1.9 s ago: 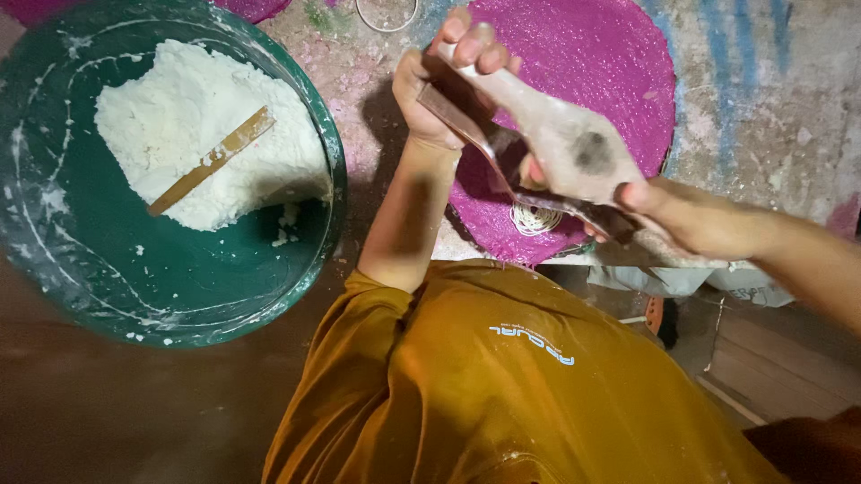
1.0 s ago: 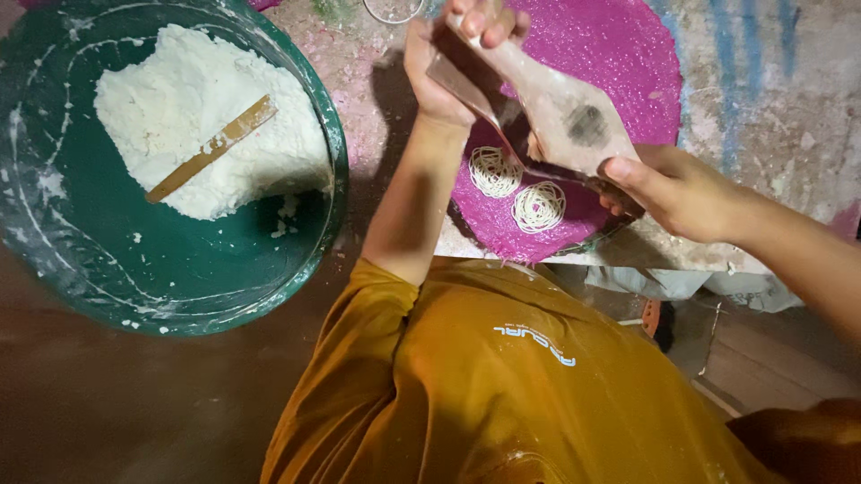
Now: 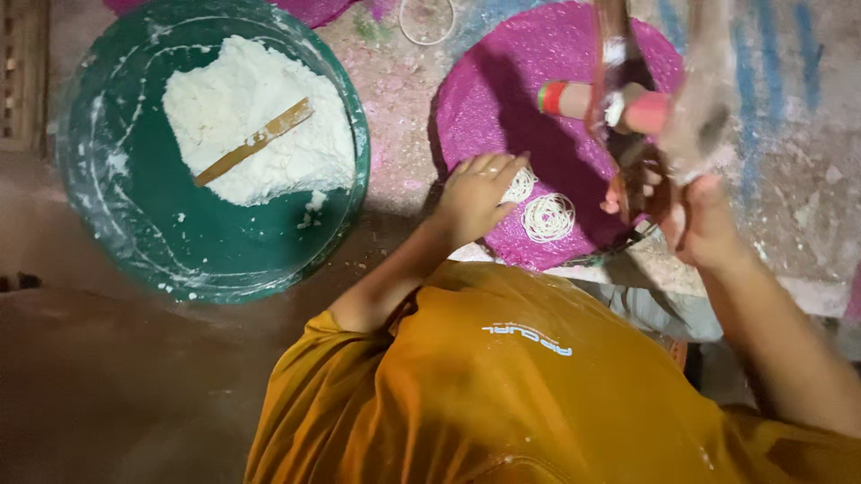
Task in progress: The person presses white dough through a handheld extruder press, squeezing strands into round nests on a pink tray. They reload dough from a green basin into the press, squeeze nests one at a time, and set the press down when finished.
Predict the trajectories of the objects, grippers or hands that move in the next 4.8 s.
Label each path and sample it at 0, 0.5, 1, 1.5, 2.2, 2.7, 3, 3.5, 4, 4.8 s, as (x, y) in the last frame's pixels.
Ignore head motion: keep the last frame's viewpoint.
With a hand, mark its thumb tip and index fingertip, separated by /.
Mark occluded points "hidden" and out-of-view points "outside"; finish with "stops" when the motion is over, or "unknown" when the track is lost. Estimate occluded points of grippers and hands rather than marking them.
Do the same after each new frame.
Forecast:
wooden dough extruder press: (659, 114) (682, 141) (565, 148) (554, 133) (554, 124) (583, 109) (552, 95) (534, 57) (533, 47) (556, 58)
left hand: (510, 202)/(522, 155) (300, 113)/(285, 62) (423, 57)/(450, 62) (416, 40)/(443, 52) (452, 72)/(480, 78) (474, 140)/(476, 123) (385, 3)/(439, 7) outside/(424, 5) outside (447, 16)/(485, 0)
right hand: (715, 178)/(636, 171) (769, 220)/(654, 177) (625, 167)/(621, 221) (597, 157)/(618, 194) (602, 145)/(603, 175) (638, 136)/(611, 166) (609, 107)/(600, 168) (574, 73)/(601, 118) (579, 61)/(600, 96) (610, 70)/(598, 124)

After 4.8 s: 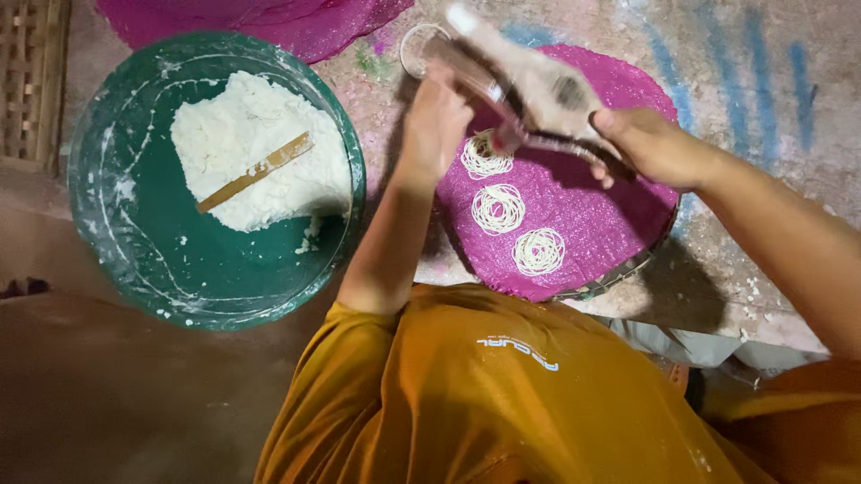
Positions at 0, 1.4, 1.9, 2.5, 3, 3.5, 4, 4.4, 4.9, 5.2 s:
wooden dough extruder press: (549, 100) (568, 41) (606, 33) (559, 135) (569, 138) (591, 139) (658, 118) (719, 199) (743, 229) (740, 230)
left hand: (440, 64)/(478, 49) outside/(510, 10) (487, 55)/(486, 31) (437, 49)/(473, 78) (445, 57)/(481, 81) (506, 96)/(552, 128) (559, 144)/(561, 93) (515, 130)/(517, 124) (515, 134)/(514, 127) (511, 107)/(505, 104)
right hand: (600, 114)/(590, 162) (611, 63)/(631, 103) (639, 61)/(644, 105) (595, 150)/(602, 152) (611, 149)/(616, 172) (642, 157)/(649, 191) (697, 151)/(677, 185) (739, 254)/(676, 250) (760, 287)/(693, 270) (753, 285)/(693, 267)

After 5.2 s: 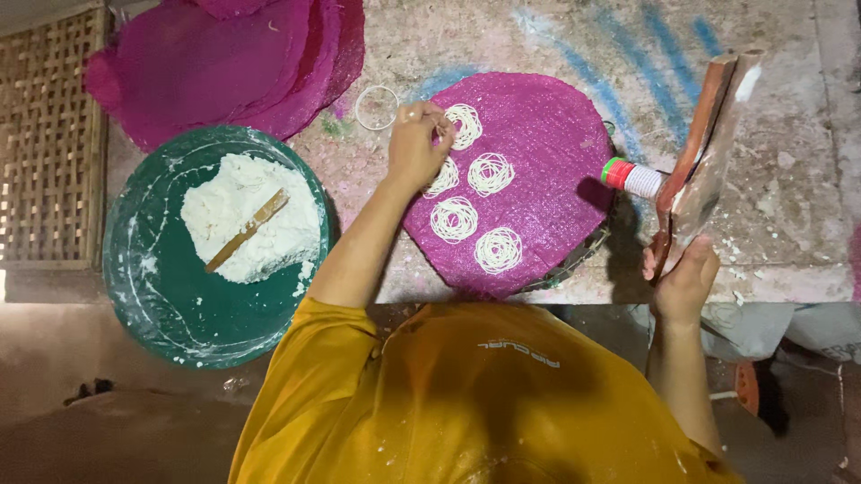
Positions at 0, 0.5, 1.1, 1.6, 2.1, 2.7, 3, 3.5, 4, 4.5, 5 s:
wooden dough extruder press: (686, 191) (669, 194) (666, 196) (390, 362) (205, 344) (181, 268) (166, 278) (148, 289) (135, 282) (170, 269) (211, 246)
flat wooden spatula: (248, 230) (248, 230) (248, 230) (248, 230) (248, 230) (243, 241) (253, 241) (249, 239) (243, 237) (235, 234) (206, 271)
left hand: (451, 132)/(446, 132) (422, 133)/(429, 129) (439, 146)/(451, 142) (417, 344)/(435, 335) (151, 356)/(157, 334) (210, 296)/(203, 286) (198, 298)/(173, 290) (181, 297)/(150, 288) (167, 291)/(155, 284) (200, 278)/(155, 253) (233, 271)/(230, 246)
right hand: (711, 239)/(659, 237) (698, 239)/(652, 235) (688, 242)/(645, 238) (464, 310)/(455, 286) (331, 322)/(333, 294) (267, 220)/(247, 211) (285, 224)/(277, 214) (208, 198)/(216, 196) (249, 277)/(256, 277) (243, 215)/(254, 225) (258, 254)/(222, 254)

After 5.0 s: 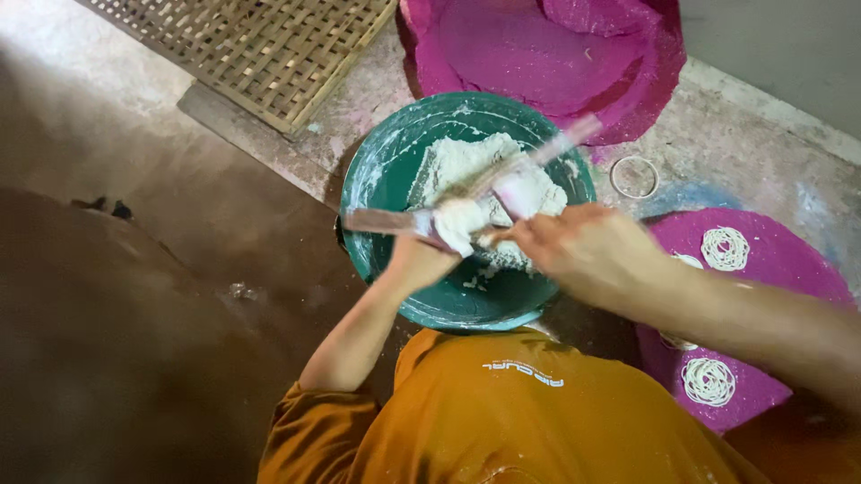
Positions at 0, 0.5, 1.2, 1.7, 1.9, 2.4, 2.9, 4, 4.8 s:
wooden dough extruder press: (464, 204) (412, 155) (463, 188) (454, 194) (453, 196) (423, 180) (380, 125) (811, 374) outside
flat wooden spatula: (495, 237) (479, 238) (479, 214) (467, 221) (463, 229) (475, 215) (435, 217) (515, 197) (515, 197)
round pink mesh tray: (740, 316) (740, 316) (740, 316) (740, 316) (740, 316) (740, 316) (740, 316) (740, 316) (703, 297)
left hand: (468, 238)/(477, 215) (433, 180)/(410, 134) (472, 213)/(460, 173) (465, 237)/(454, 188) (469, 238)/(459, 189) (433, 204)/(428, 173) (385, 167)/(342, 126) (754, 394)/(807, 350) (599, 267)/(615, 235)
right hand: (565, 258)/(530, 235) (513, 252)/(494, 227) (508, 226)/(505, 217) (514, 237)/(511, 229) (504, 238)/(502, 229) (523, 234)/(522, 225) (486, 249)/(472, 221) (827, 427)/outside outside

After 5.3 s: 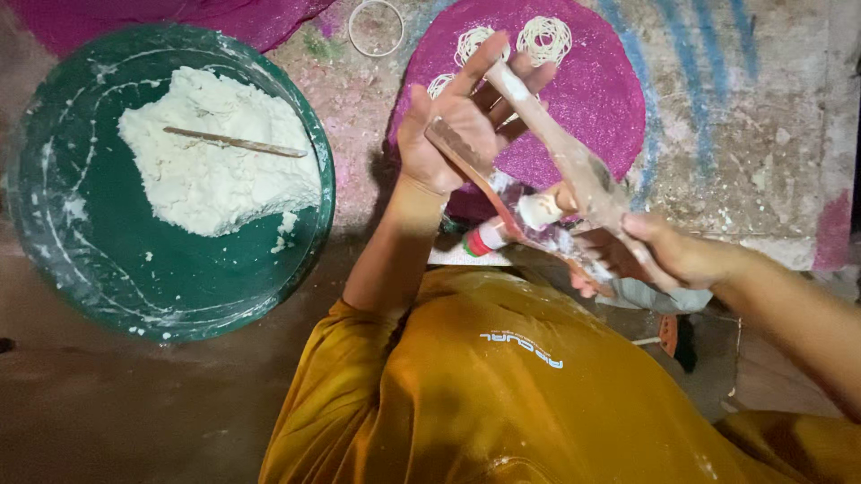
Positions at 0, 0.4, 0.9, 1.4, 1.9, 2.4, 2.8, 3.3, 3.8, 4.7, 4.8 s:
wooden dough extruder press: (565, 208) (541, 152) (535, 146) (553, 136) (585, 110) (617, 156) (763, 165) (787, 180) (694, 119) (533, 98) (547, 88)
left hand: (409, 103)/(494, 55) (412, 65)/(436, 65) (420, 49)/(438, 58) (441, 48)/(489, 45) (475, 155)/(472, 115) (574, 146)/(606, 121) (505, 136)/(480, 96) (529, 126)/(531, 102) (224, 129)/(200, 73) (410, 3)/(440, 19) outside/(451, 14)
right hand: (621, 211)/(569, 244) (593, 185)/(586, 227) (581, 177)/(590, 222) (599, 162)/(602, 198) (618, 149)/(594, 182) (654, 226)/(642, 152) (697, 238)/(692, 218) (717, 248)/(721, 194) (667, 202)/(633, 167) (571, 118)/(585, 162) (587, 107)/(597, 149)

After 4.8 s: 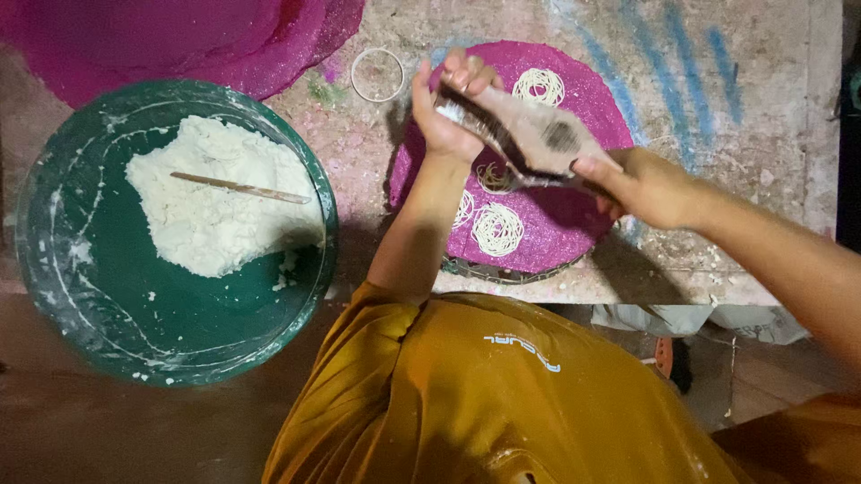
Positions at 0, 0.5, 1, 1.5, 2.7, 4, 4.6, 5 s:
wooden dough extruder press: (541, 141) (546, 124) (550, 110) (635, 128) (581, 108) (589, 183) (582, 171) (601, 171)
left hand: (421, 56)/(450, 73) (419, 38)/(453, 56) (463, 98)/(488, 111) (465, 207)/(492, 181) (473, 3)/(504, 36) (478, 85)/(515, 116) (482, 80)/(505, 114) (501, 83)/(523, 109)
right hand: (580, 160)/(590, 196) (582, 147)/(600, 176) (582, 142)/(585, 161) (672, 172)/(616, 186) (618, 123)/(621, 172) (633, 203)/(639, 246) (623, 193)/(621, 192) (644, 192)/(649, 208)

